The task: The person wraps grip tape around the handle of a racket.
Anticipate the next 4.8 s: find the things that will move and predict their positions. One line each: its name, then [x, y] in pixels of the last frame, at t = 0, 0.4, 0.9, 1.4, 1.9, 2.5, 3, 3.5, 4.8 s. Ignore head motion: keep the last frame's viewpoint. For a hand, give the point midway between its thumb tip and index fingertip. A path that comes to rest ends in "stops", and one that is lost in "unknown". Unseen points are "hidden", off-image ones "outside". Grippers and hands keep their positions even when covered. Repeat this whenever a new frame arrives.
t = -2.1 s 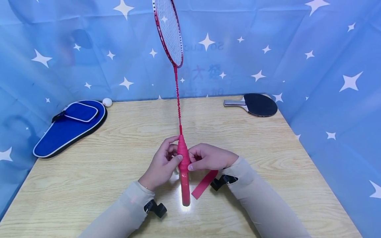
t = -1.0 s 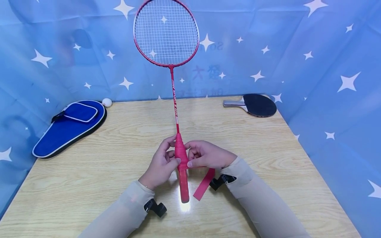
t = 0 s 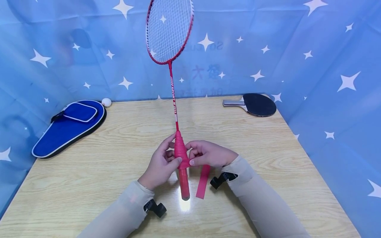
red badminton racket: [174, 97] [174, 98] [169, 97] [169, 96] [163, 97] [164, 96] [163, 96] [159, 96] [175, 95]
pink-red grip tape: [204, 177] [203, 175] [204, 175] [203, 173] [202, 172] [208, 173] [203, 170] [200, 169] [196, 162]
left hand: [184, 146] [185, 146] [182, 146] [183, 144] [177, 143] [182, 144] [180, 143] [176, 142] [181, 143]
right hand: [190, 160] [189, 160] [191, 164] [188, 161] [191, 160] [194, 163] [194, 162] [188, 151] [186, 147]

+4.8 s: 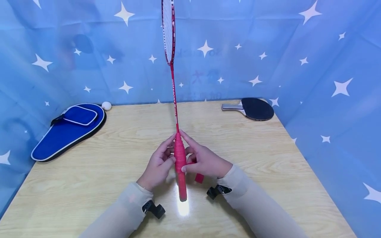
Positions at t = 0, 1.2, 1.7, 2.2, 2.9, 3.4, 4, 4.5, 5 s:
red badminton racket: [174, 99] [178, 97] [175, 95] [175, 95] [174, 95] [173, 95] [168, 96] [166, 95] [164, 95]
pink-red grip tape: [194, 165] [191, 168] [190, 169] [189, 168] [184, 164] stops

